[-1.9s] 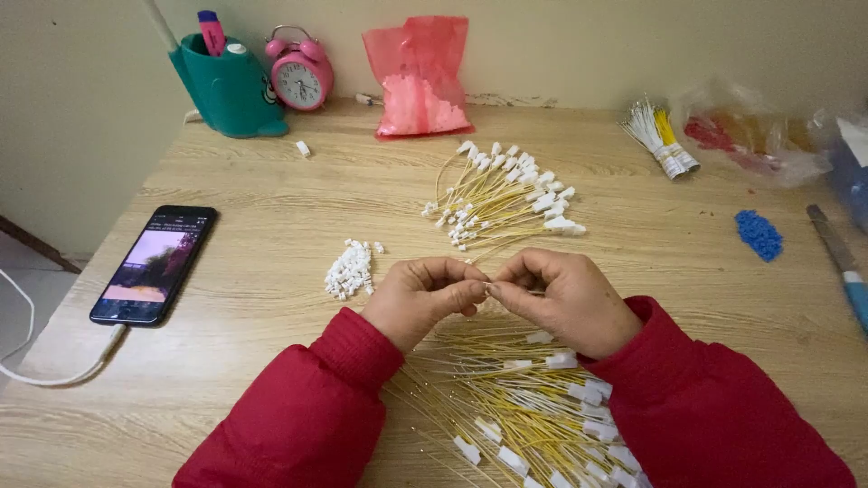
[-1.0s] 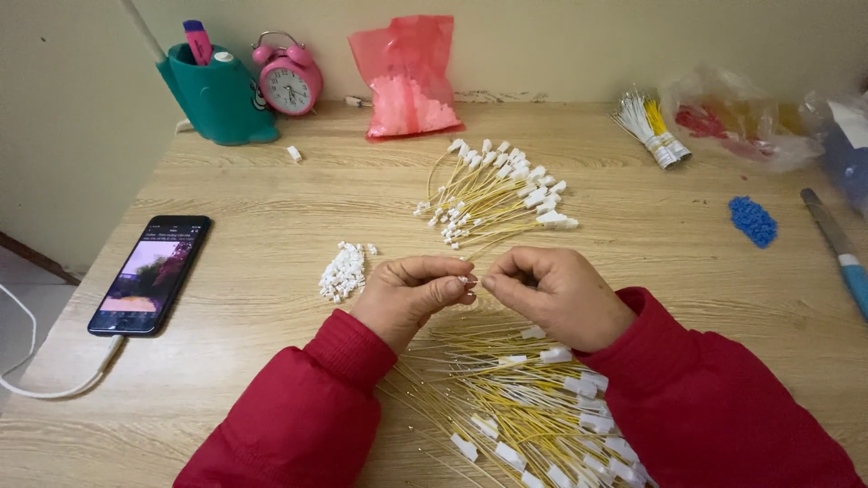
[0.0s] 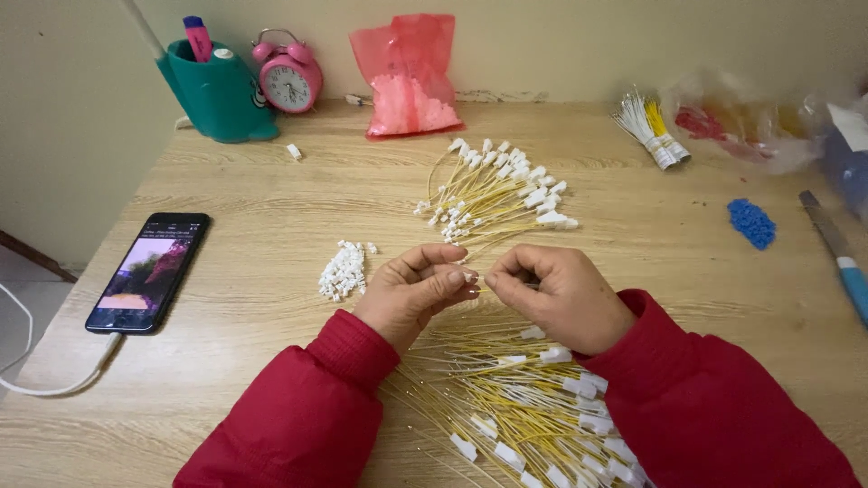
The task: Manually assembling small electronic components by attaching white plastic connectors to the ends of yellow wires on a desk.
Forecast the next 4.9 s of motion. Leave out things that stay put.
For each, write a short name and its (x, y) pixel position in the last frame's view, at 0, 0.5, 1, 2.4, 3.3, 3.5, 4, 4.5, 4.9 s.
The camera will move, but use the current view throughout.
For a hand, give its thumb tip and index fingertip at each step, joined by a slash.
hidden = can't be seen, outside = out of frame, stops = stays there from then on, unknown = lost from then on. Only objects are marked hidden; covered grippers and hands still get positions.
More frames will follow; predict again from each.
yellow and white wire with plug: (526, 283) (523, 286) (521, 277) (504, 259) (504, 251) (495, 233) hidden hidden hidden
small white connector: (471, 278) (475, 281) (471, 277) (467, 277) (458, 265) hidden hidden hidden hidden
left hand: (462, 275)/(463, 253) (471, 283)/(465, 255) (464, 275)/(461, 250) (461, 279)/(458, 249) (454, 273)/(446, 238) (439, 257)/(428, 230) (403, 237)/(404, 213) (441, 262)/(447, 240) (458, 278)/(465, 258)
right hand: (493, 281)/(492, 291) (488, 283)/(489, 293) (483, 275)/(472, 273) (489, 272)/(492, 280) (495, 263)/(496, 262) (491, 236)/(495, 233) (495, 317)/(497, 307) (569, 316)/(575, 304) (556, 320)/(562, 320)

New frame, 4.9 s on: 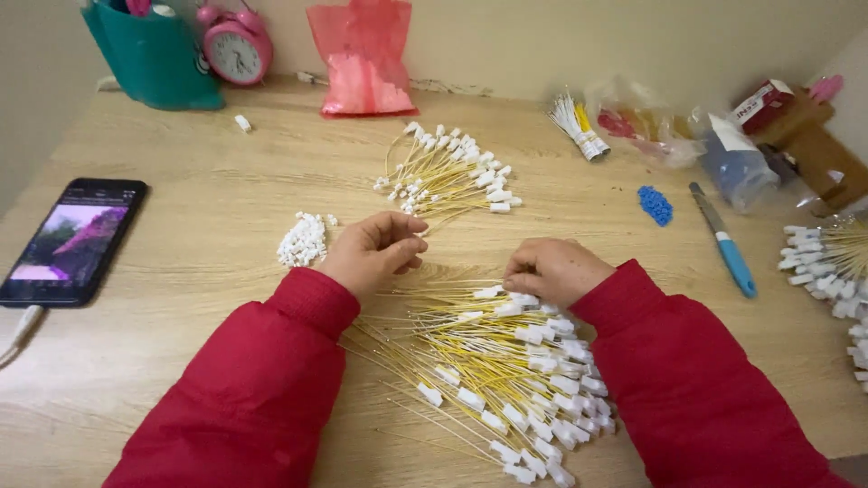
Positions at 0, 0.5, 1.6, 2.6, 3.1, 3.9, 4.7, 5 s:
yellow and white wire with plug: (461, 285) (455, 249) (455, 240) (442, 239) (470, 221) (465, 221) (471, 229) (473, 232)
left hand: (418, 246)/(424, 228) (414, 222)/(426, 233) (423, 253)/(424, 254) (419, 255)/(418, 248) (332, 224)/(331, 218) (420, 226)/(418, 216) (423, 233)/(424, 222) (427, 236)/(425, 225)
right hand: (506, 283)/(510, 284) (480, 238)/(487, 234) (488, 241)/(478, 225) (422, 242)/(419, 244) (449, 223)/(447, 226) (445, 220)/(439, 217) (448, 223)/(442, 232) (449, 225)/(447, 233)

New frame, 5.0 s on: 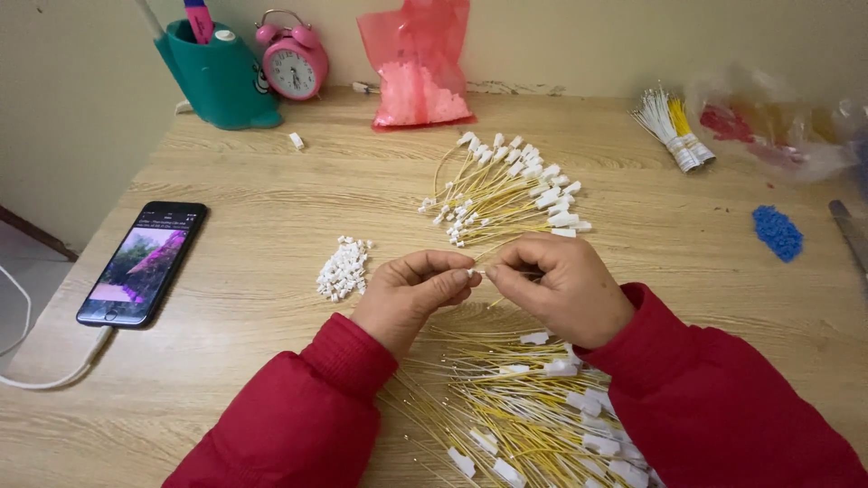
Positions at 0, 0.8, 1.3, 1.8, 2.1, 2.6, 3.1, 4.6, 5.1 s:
yellow and white wire with plug: (523, 272) (517, 274) (519, 274) (521, 267) (519, 269) (520, 271) (521, 272) (509, 245) (510, 247)

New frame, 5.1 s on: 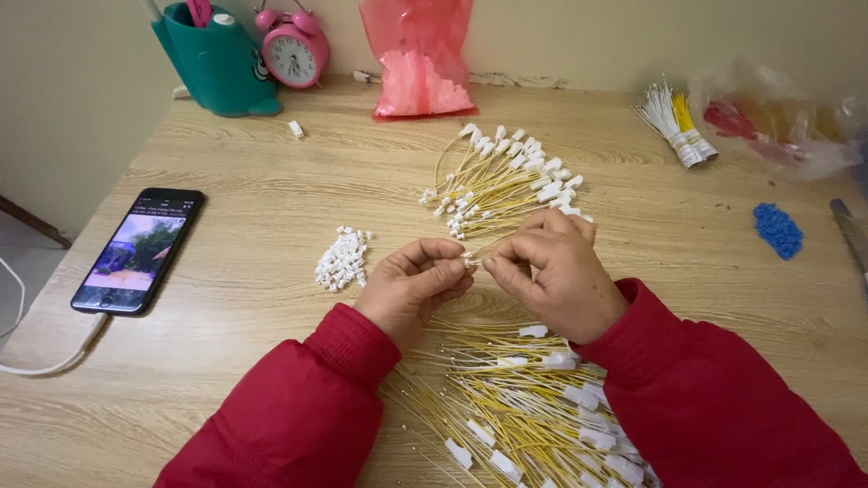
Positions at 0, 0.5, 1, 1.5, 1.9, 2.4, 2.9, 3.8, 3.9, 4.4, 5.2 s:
yellow and white wire with plug: (513, 240) (512, 240) (511, 239) (510, 241) (510, 246) (493, 252) (493, 252) (493, 252) (493, 252) (493, 252) hidden
yellow and white wire with plug: hidden hidden hidden hidden hidden (502, 324) (508, 309) (529, 277) (518, 285) (487, 265) (520, 262)
small white connector: (469, 262) (470, 264) (467, 269) (469, 270) (466, 256) hidden hidden (433, 249) (433, 249) hidden hidden
left hand: (466, 264)/(461, 251) (465, 268)/(462, 256) (459, 272)/(460, 261) (468, 272)/(463, 253) (460, 259)/(453, 245) (450, 256)/(443, 238) (471, 276)/(474, 255) (473, 285)/(473, 292) (476, 287)/(475, 294) (426, 256)/(421, 232) (445, 261)/(452, 250)
right hand: (490, 257)/(496, 276) (487, 264)/(499, 282) (488, 262)/(499, 281) (485, 270)/(493, 283) (500, 261)/(503, 258) (552, 333)/(551, 323) (553, 316)/(559, 310) (588, 285)/(583, 261) (545, 285)/(541, 260) (487, 268)/(486, 278) (491, 262)/(491, 275)

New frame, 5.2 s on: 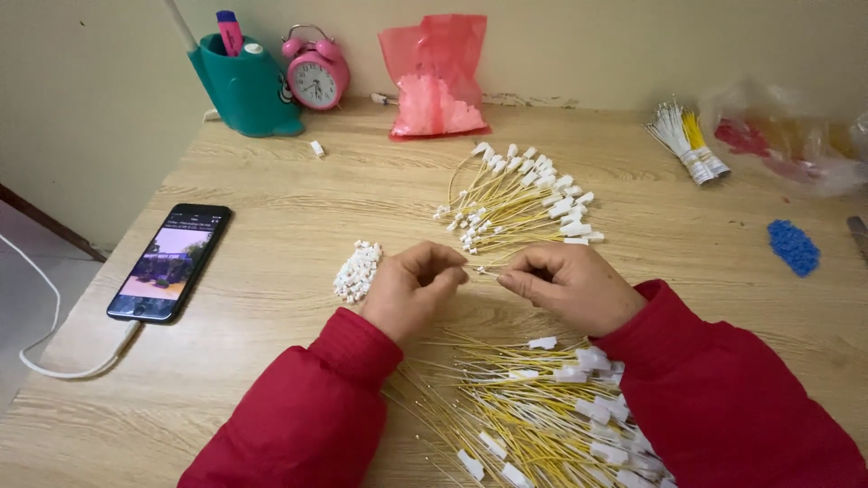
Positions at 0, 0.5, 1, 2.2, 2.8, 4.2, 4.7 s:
yellow and white wire with plug: (532, 275) (532, 279) (531, 273) (526, 278) (526, 277) (525, 284) (514, 280)
left hand: (458, 274)/(465, 263) (484, 285)/(481, 276) (480, 282)/(483, 273) (475, 279)/(479, 271) (466, 276)/(474, 266) (479, 286)/(474, 263) (461, 271)/(457, 253)

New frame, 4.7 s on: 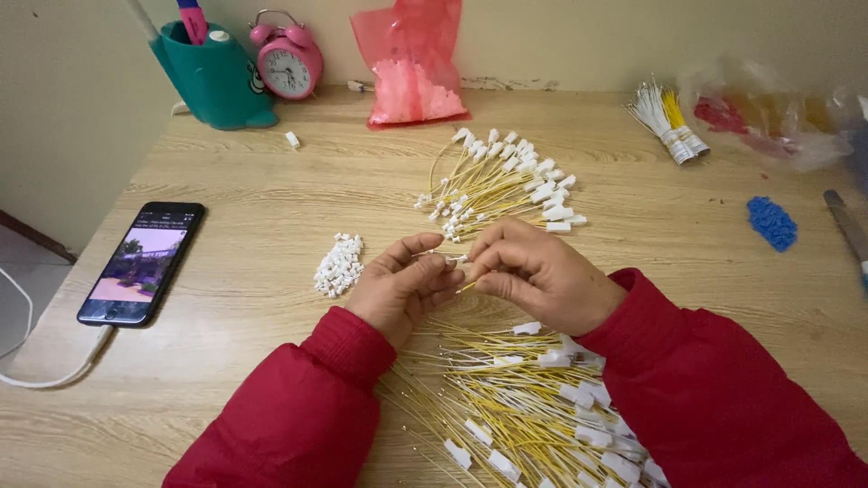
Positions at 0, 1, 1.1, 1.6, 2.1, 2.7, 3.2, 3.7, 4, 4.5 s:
yellow and white wire with plug: (483, 332) (483, 332) (483, 332) (483, 332) (483, 332) (483, 332) (483, 332) (488, 335) (502, 321) (508, 308)
small white connector: (454, 264) (459, 267) (459, 267) (461, 268) (464, 271) hidden hidden (432, 257) stops
left hand: (443, 262)/(439, 243) (449, 267)/(448, 246) (449, 268)/(448, 246) (452, 270)/(448, 247) (456, 272)/(451, 247) (432, 245)/(426, 236) (472, 280)/(474, 261) (483, 312)/(491, 290) (483, 325)/(491, 303) (492, 325)/(494, 305)
right hand: (472, 276)/(469, 282) (481, 268)/(489, 277) (480, 268)/(491, 277) (483, 271)/(492, 280) (477, 270)/(488, 282) (510, 293)/(514, 287) (522, 337)/(533, 331) (532, 339)/(538, 329) (543, 325)/(536, 312) (551, 279)/(538, 274)

